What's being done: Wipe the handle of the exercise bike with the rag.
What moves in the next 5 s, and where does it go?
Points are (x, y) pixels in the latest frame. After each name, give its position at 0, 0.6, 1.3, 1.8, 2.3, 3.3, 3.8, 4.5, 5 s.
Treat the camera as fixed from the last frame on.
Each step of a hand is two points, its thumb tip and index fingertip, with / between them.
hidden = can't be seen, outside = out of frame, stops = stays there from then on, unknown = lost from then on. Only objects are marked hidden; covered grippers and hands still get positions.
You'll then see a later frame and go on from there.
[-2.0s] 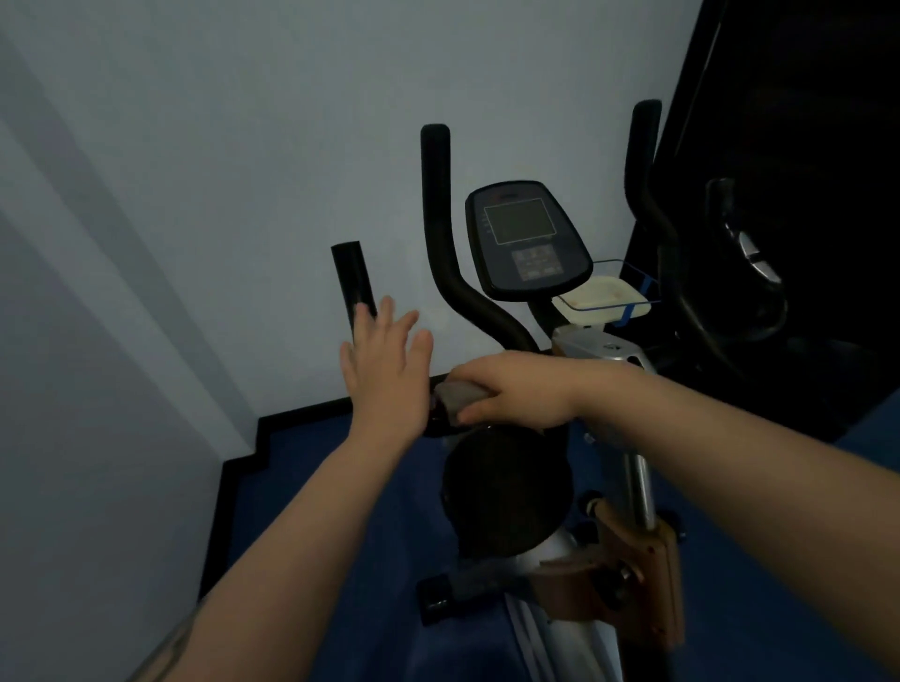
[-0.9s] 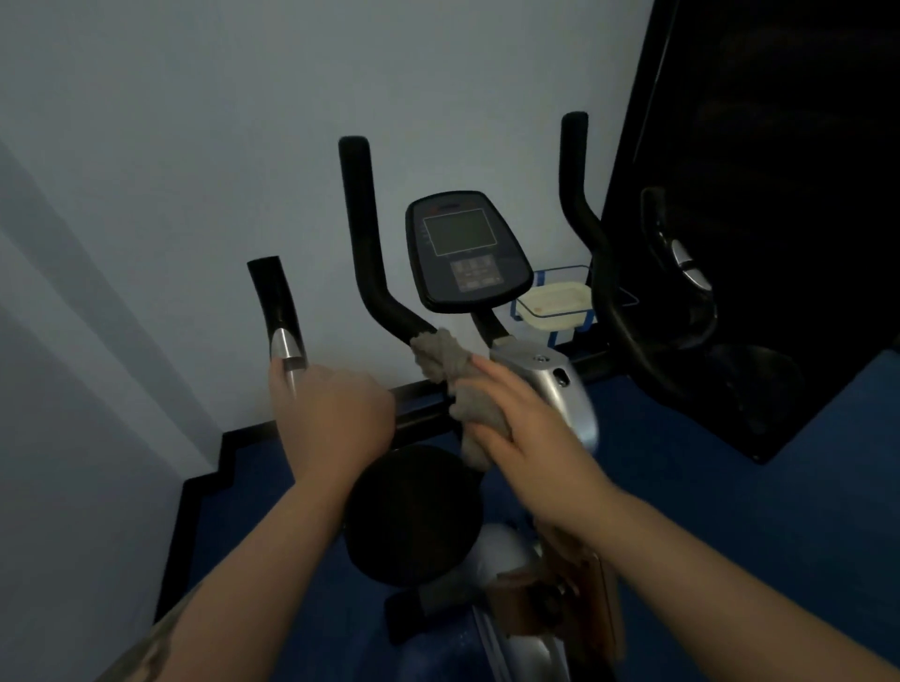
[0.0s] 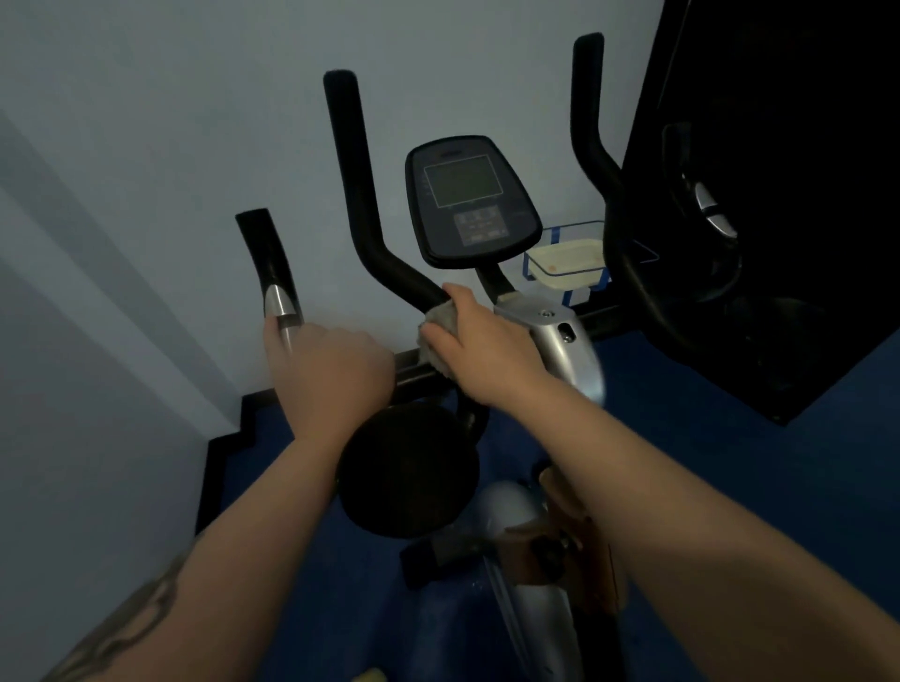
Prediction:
gray cleaning rag: (439, 332) (471, 367) (456, 324) (434, 287) (379, 201) (360, 119) (337, 120) (335, 112) (362, 201)
left hand: (367, 340)/(367, 365) (371, 343)/(371, 379) (375, 348)/(385, 356) (313, 287)/(310, 231) (284, 285)/(257, 208) (296, 289)/(253, 209) stops
right hand: (423, 319)/(440, 277) (465, 377)/(455, 331) (428, 338)/(442, 292) (415, 304)/(429, 246) (359, 217)/(378, 205) (333, 131)/(367, 119) (309, 78)/(354, 66) (321, 124)/(351, 79) (346, 198)/(354, 183)

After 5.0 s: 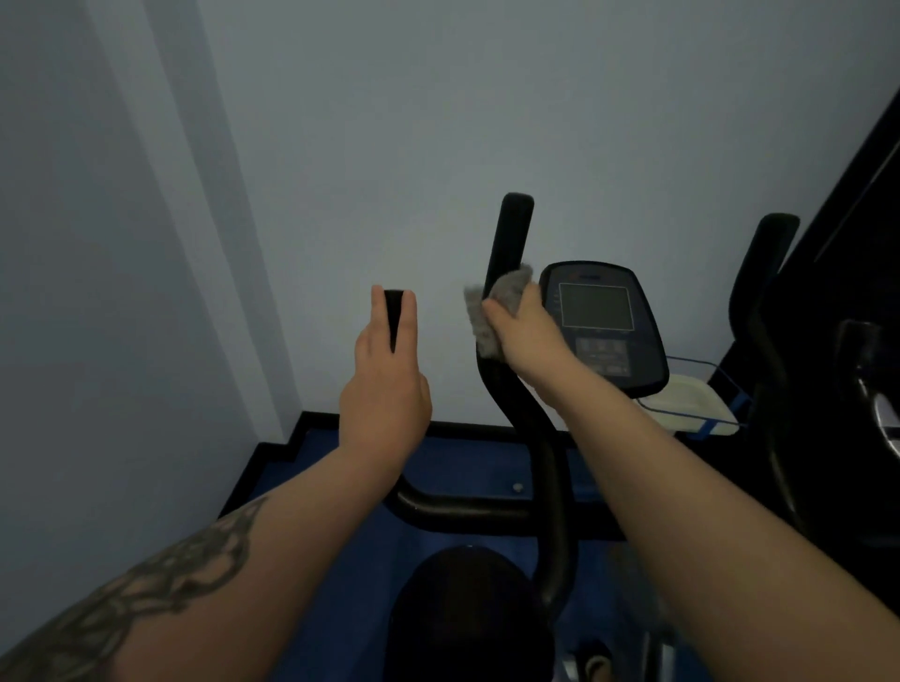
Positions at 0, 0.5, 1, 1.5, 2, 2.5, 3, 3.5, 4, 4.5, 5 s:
gray cleaning rag: (496, 305) (496, 339) (517, 416) (541, 434) (549, 445) (488, 448) (429, 515) (408, 517) (373, 524) (393, 540) (380, 541)
left hand: (405, 368)/(405, 290) (403, 364)/(404, 289) (408, 377)/(389, 322) (406, 378)/(386, 324) (406, 378)/(386, 325) (409, 375)/(374, 328) stops
right hand: (484, 301)/(493, 286) (468, 357)/(510, 320) (512, 419)/(518, 396) (523, 444)/(539, 397) (531, 488)/(542, 423) (469, 478)/(472, 411) (407, 507)/(435, 517) (392, 511)/(430, 507) (353, 461)/(356, 491) (364, 497)/(401, 497) (353, 468)/(367, 486)

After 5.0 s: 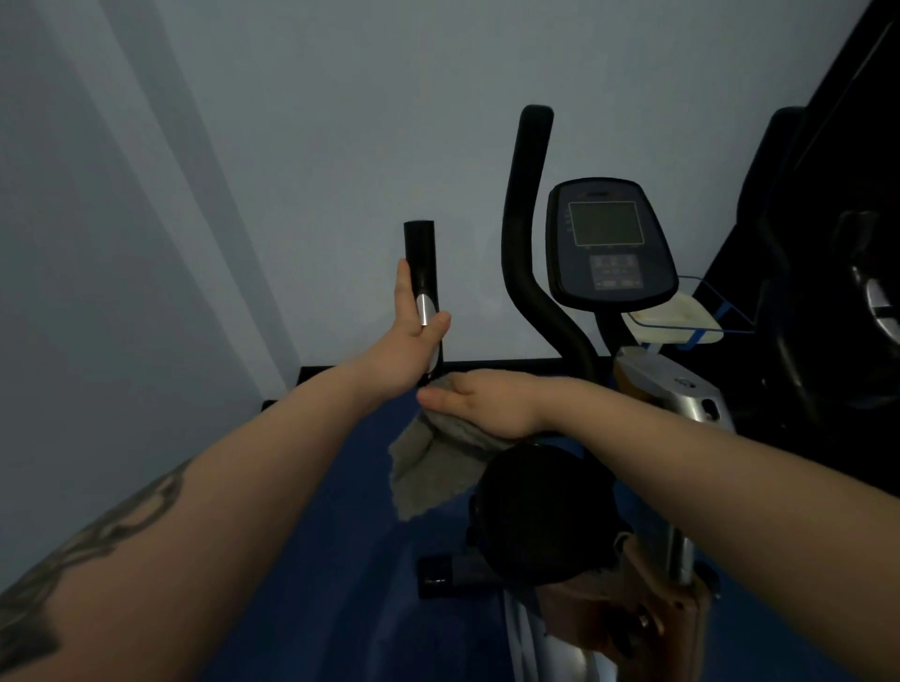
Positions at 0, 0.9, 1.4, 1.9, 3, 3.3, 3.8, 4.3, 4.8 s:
gray cleaning rag: (439, 456) (445, 456) (443, 459) (440, 427) (431, 380) (454, 443) (464, 451) (532, 393) (673, 406)
left hand: (446, 308)/(399, 257) (446, 309)/(403, 257) (444, 308)/(402, 256) (390, 293)/(429, 294) (386, 306)/(418, 306) (412, 295)/(434, 309) (419, 300)/(437, 306) (446, 325)/(443, 279) (528, 366)/(506, 397)
right hand: (407, 394)/(415, 412) (412, 386)/(417, 407) (410, 381)/(421, 418) (415, 341)/(408, 375) (395, 304)/(423, 300) (449, 427)/(459, 407) (453, 430)/(456, 417) (512, 318)/(527, 355) (591, 391)/(588, 349)

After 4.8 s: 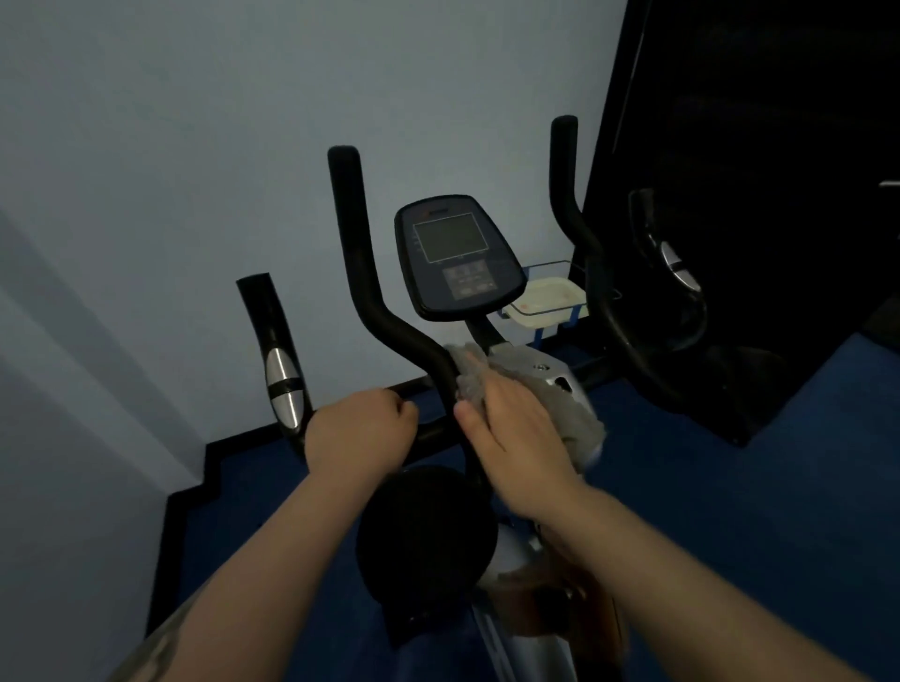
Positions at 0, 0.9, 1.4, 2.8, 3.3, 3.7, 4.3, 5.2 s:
gray cleaning rag: (527, 394) (462, 379) (471, 378) (465, 364) (425, 355) (452, 378) (422, 351) (420, 441)
left hand: (404, 390)/(392, 425) (393, 392)/(375, 431) (394, 393)/(374, 434) (394, 393)/(376, 437) (395, 391)/(378, 433) (395, 391)/(377, 433) (397, 391)/(376, 435) (385, 426)/(409, 422)
right hand: (453, 401)/(447, 361) (451, 396)/(476, 337) (457, 404)/(463, 365) (448, 390)/(437, 348) (430, 363)/(422, 312) (468, 425)/(444, 384) (434, 386)/(409, 350) (419, 438)/(403, 422)

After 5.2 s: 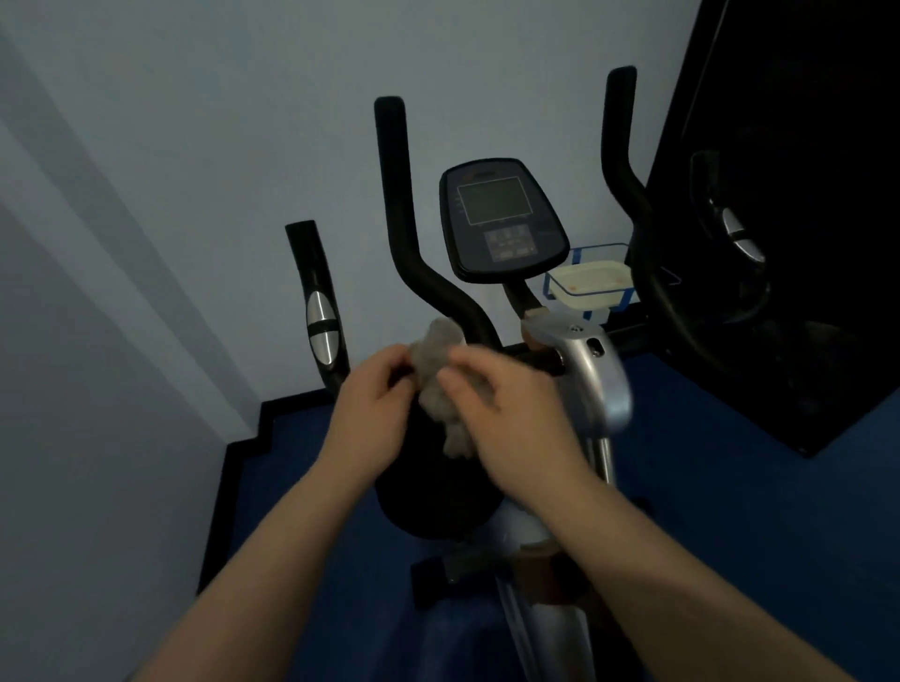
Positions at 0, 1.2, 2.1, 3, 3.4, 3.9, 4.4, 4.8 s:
gray cleaning rag: (442, 380) (428, 442) (447, 428) (455, 483) (462, 490) (448, 508) (444, 481) (447, 481)
left hand: (412, 369)/(434, 366) (393, 390)/(440, 418) (399, 409)/(440, 409) stops
right hand: (441, 376)/(427, 361) (412, 485)/(406, 453) (445, 439)/(460, 411) (443, 397)/(446, 392) (452, 390)/(461, 387) (447, 418)/(443, 369) (452, 405)/(447, 377) (455, 405)/(452, 391)

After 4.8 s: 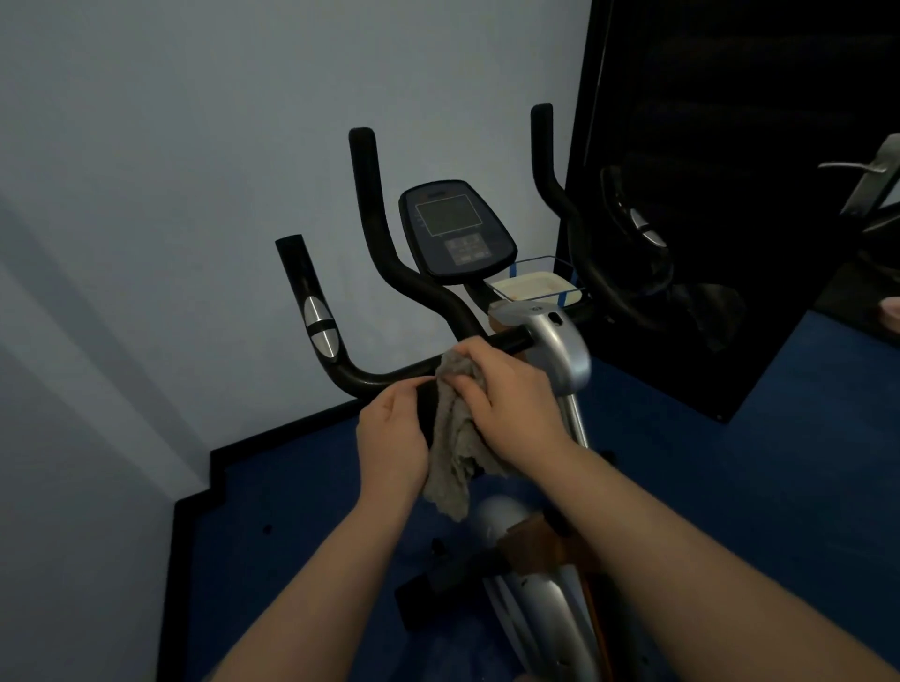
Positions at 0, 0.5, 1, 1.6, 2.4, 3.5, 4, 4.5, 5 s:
gray cleaning rag: (457, 436) (494, 366) (485, 331) (476, 330) (504, 319) (410, 365) (384, 368) (381, 364) (404, 363)
left hand: (406, 383)/(444, 378) (411, 381)/(448, 378) (399, 350)/(388, 382) (374, 378)/(381, 382) (391, 356)/(384, 383) (327, 315)/(331, 282) stops
right hand: (456, 370)/(451, 360) (507, 314)/(507, 314) (482, 362)/(469, 325) (480, 341)/(466, 309) (513, 343)/(501, 310) (396, 375)/(372, 352) (376, 393)/(374, 372) (377, 390)/(379, 368) (404, 381)/(391, 361)

